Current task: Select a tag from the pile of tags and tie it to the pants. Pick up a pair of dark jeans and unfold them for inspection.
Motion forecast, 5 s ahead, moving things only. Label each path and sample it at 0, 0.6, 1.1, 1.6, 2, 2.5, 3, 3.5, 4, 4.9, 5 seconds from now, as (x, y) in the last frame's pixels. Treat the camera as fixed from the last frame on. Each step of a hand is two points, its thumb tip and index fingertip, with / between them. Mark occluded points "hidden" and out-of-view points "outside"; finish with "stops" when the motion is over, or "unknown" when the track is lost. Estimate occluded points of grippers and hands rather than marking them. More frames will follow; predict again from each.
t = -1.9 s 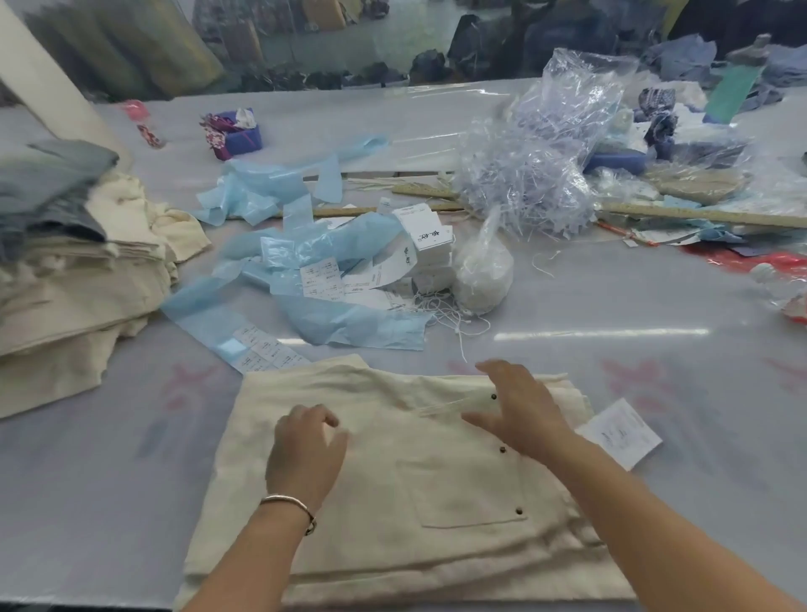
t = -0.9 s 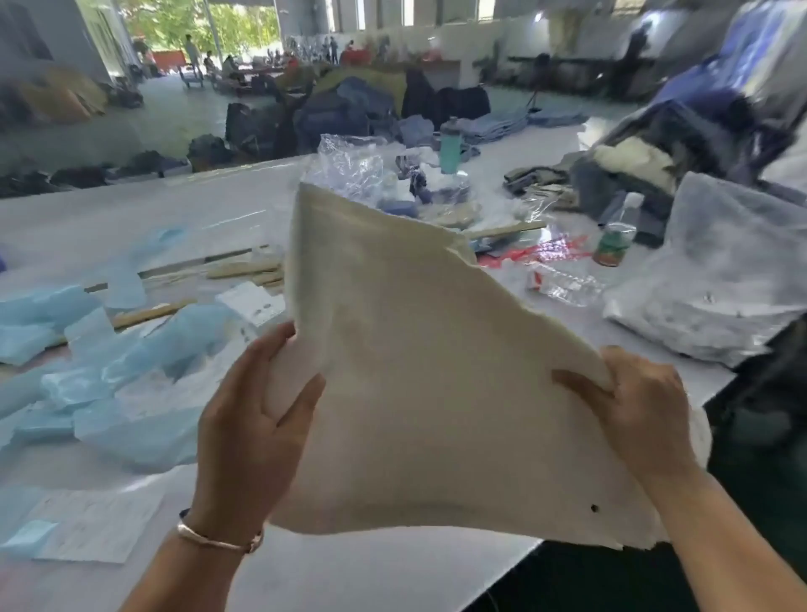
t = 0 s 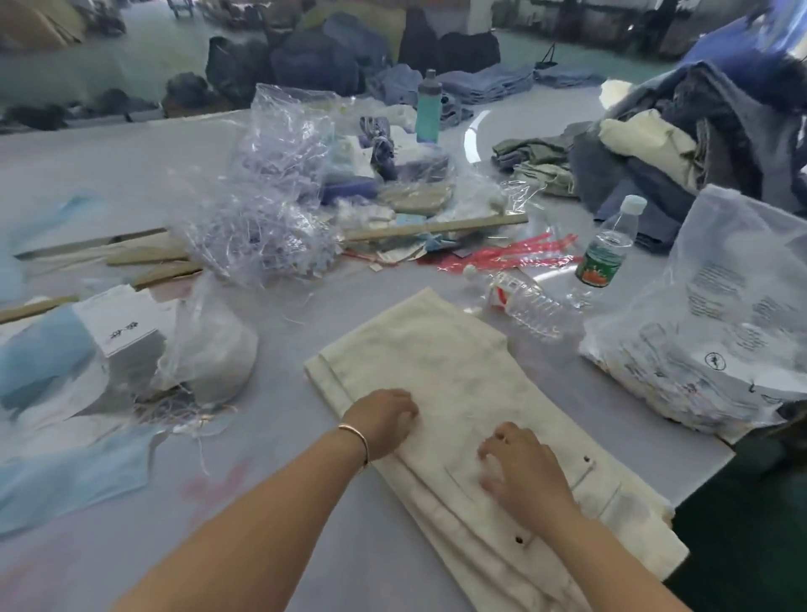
left hand: (410, 414)/(418, 406) outside unknown
right hand: (476, 465)/(474, 442) outside outside unknown

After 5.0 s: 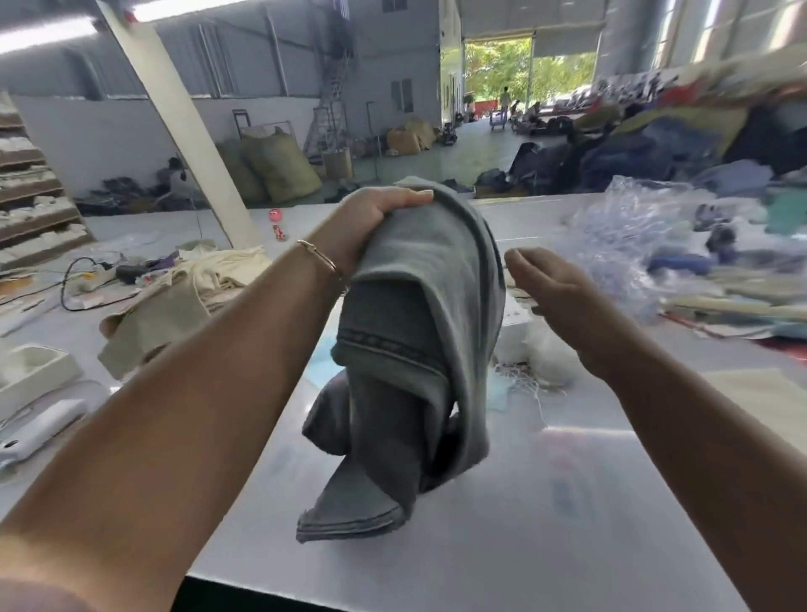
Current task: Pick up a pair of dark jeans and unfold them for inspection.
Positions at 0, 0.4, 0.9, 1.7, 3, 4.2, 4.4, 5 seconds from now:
dark faded jeans: (410, 353) (496, 322) (448, 479) (401, 465) (397, 459) (401, 468) stops
left hand: (432, 201)/(442, 211) (395, 183)/(408, 184) (331, 444)/(334, 429) (359, 437)/(395, 416) (495, 483)/(500, 475) (483, 472)/(476, 431) (485, 453)/(489, 446) (484, 456)/(476, 476)
right hand: (504, 254)/(491, 255) (502, 236)/(500, 202) (417, 495)/(428, 456) (508, 429)/(495, 420) (570, 510)/(563, 510) (556, 465)/(560, 477) (526, 473)/(544, 470) (515, 452)/(517, 461)

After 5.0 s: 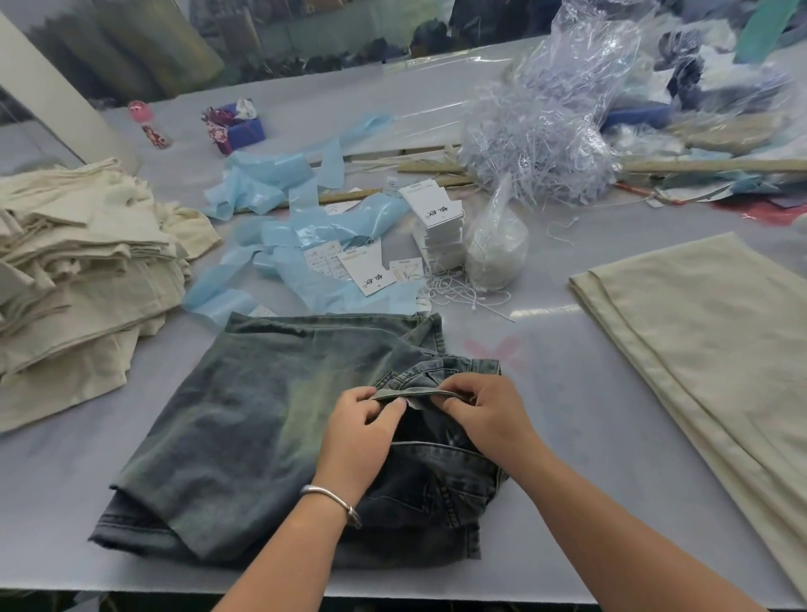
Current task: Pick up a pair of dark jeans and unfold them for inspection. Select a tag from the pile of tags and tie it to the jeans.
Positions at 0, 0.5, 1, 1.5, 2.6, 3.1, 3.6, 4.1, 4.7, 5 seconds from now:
dark faded jeans: (303, 435) (306, 429) (306, 443) (330, 450) (378, 437) stops
blue backing strip with white labels: (221, 290) (221, 290) (221, 290) (221, 290) (228, 289) (245, 277) (226, 279) (269, 254) (279, 247) (259, 247)
long blue backing strip: (322, 284) (322, 284) (322, 284) (322, 284) (322, 284) (322, 284) (316, 257) (344, 225) (330, 215) (324, 220)
left hand: (398, 403)/(392, 426) (405, 401)/(417, 404) (408, 423)/(419, 423) (443, 398)/(445, 405) (224, 292)/(198, 285) (208, 250)/(196, 240) (210, 269)/(201, 243) (279, 259)/(260, 249) (265, 237)/(248, 229) (242, 236)/(246, 217)
right hand: (433, 394)/(435, 405) (431, 396)/(437, 412) (428, 372)/(445, 400) (473, 410)/(481, 395) (313, 274)/(311, 228) (276, 247)/(272, 220) (308, 266)/(298, 262) (342, 247)/(337, 232) (336, 243)/(339, 226) (271, 238)/(264, 229)

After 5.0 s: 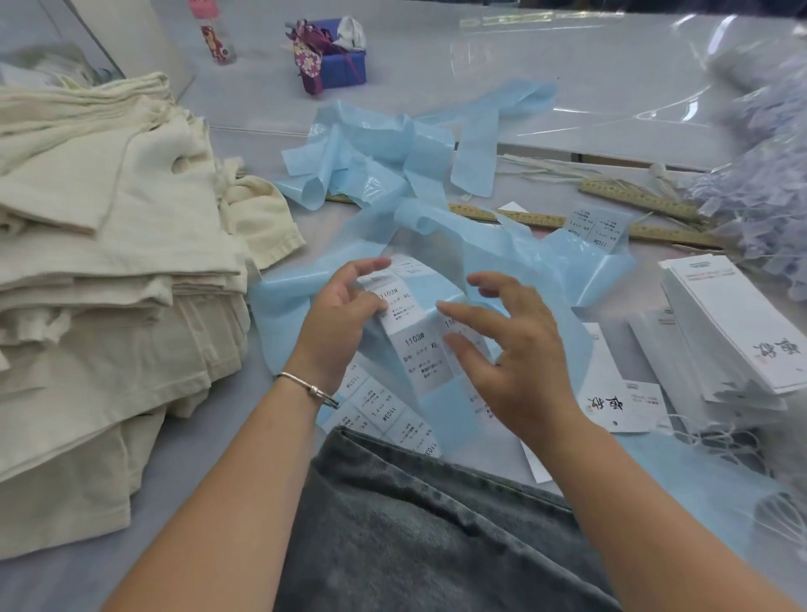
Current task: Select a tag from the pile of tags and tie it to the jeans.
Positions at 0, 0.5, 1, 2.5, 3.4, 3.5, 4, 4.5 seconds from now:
blue backing strip with white labels: (410, 328) (396, 354) (396, 340) (377, 348) stops
small white size sticker: (422, 357) (408, 392) (411, 382) (650, 466) (635, 394) (650, 400) outside hidden
white hang tag: (603, 385) (603, 385) (603, 385) (603, 385) (630, 380) (660, 409) outside hidden
left hand: (386, 304)/(396, 264) (387, 348)/(384, 290) (392, 337)/(385, 286) (625, 458)/(631, 458) (651, 514)/(659, 430) (666, 538)/(683, 440) outside unknown
right hand: (450, 330)/(438, 309) (409, 364)/(412, 342) (414, 392)/(420, 387) (653, 434)/(658, 412) (648, 409)/(665, 421) (691, 425)/(719, 448) outside unknown

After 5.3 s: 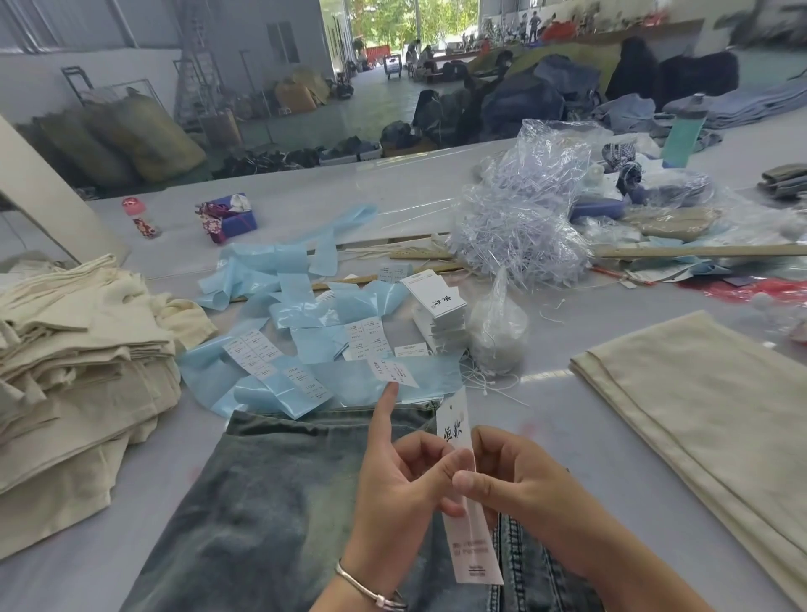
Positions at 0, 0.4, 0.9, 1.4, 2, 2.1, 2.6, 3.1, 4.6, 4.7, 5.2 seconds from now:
small white size sticker: (392, 372) (386, 366) (367, 367) (366, 366) (368, 363) (367, 362) (367, 363) (355, 362) (332, 355) (351, 358) (440, 429)
white hang tag: (467, 490) (464, 490) (450, 481) (438, 475) (442, 477) (443, 475) (445, 476) (443, 468) (401, 427) (417, 437) (450, 447)
white hang tag: hidden hidden (435, 494) (434, 494) (435, 497) (435, 495) (435, 496) (424, 483) (391, 347) stops
left hand: (480, 461)/(401, 377) (483, 465)/(396, 368) (441, 454)/(380, 372) (442, 453)/(380, 369) (446, 458)/(380, 366) (450, 458)/(380, 366) (445, 457)/(378, 367) (436, 458)/(361, 368) (397, 405)/(343, 362) (395, 410)/(362, 368) (443, 430)/(435, 429)
right hand: (448, 478)/(466, 478) (449, 479)/(468, 474) (438, 462)/(438, 455) (420, 480)/(442, 463) (428, 469)/(442, 462) (431, 465)/(443, 459) (434, 463)/(441, 459) (447, 461)/(447, 464) (400, 415)/(397, 402) (434, 423)/(423, 396) (449, 472)/(446, 403)

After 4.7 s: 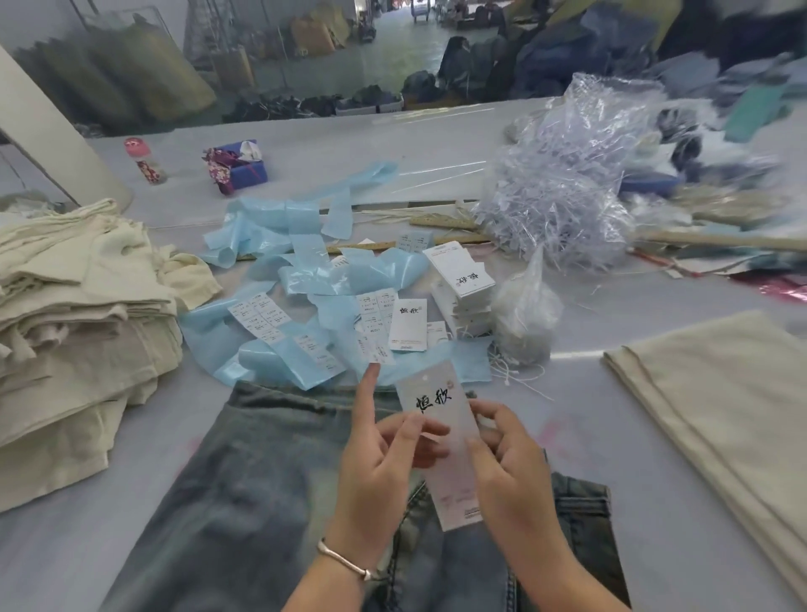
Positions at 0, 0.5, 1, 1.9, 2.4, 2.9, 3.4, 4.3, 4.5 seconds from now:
small white size sticker: (373, 347) (481, 449) (484, 452) (474, 432) (475, 446) (438, 469) (413, 417) (447, 482) (471, 499)
white hang tag: (445, 445) (486, 466) (488, 465) (475, 444) (473, 450) (438, 474) (414, 420) (446, 478) (470, 498)
thin white tag string: hidden hidden hidden hidden hidden (532, 388) (533, 381) (500, 399) (469, 436)
left hand: (421, 413)/(384, 358) (485, 453)/(472, 447) (508, 479)/(470, 435) (491, 459)/(391, 359) (469, 471)/(401, 380) (437, 442)/(446, 439) (401, 395)/(411, 395) (442, 422)/(445, 423) (448, 429)/(461, 419)
right hand: (463, 428)/(455, 398) (480, 490)/(482, 409) (477, 508)/(485, 400) (467, 486)/(478, 383) (481, 416)/(482, 385) (474, 417)/(464, 412) (535, 386)/(541, 389) (498, 409)/(498, 409) (468, 437)/(473, 454)

